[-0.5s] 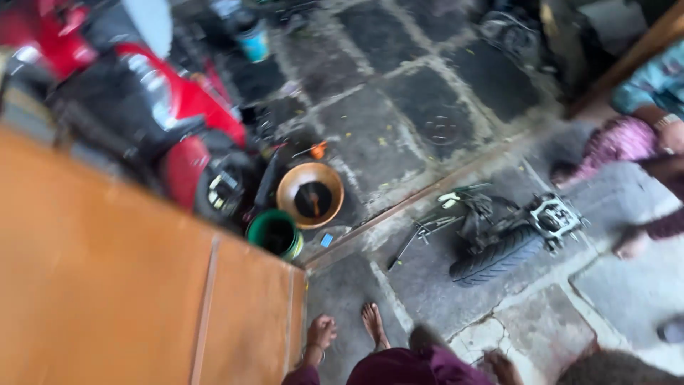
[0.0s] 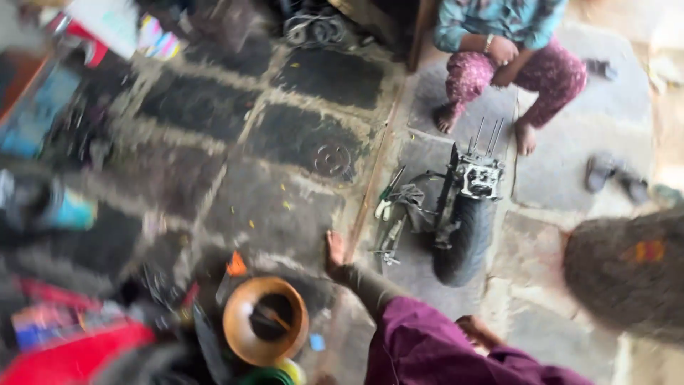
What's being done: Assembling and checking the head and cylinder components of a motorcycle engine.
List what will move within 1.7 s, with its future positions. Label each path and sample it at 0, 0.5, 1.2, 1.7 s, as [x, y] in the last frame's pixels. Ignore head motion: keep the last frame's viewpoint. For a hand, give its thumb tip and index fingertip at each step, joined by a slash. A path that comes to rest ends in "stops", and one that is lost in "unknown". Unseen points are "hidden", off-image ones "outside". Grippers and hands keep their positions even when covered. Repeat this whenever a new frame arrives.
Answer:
right hand: [453, 321]/[449, 320] [414, 108]/[413, 103] unknown

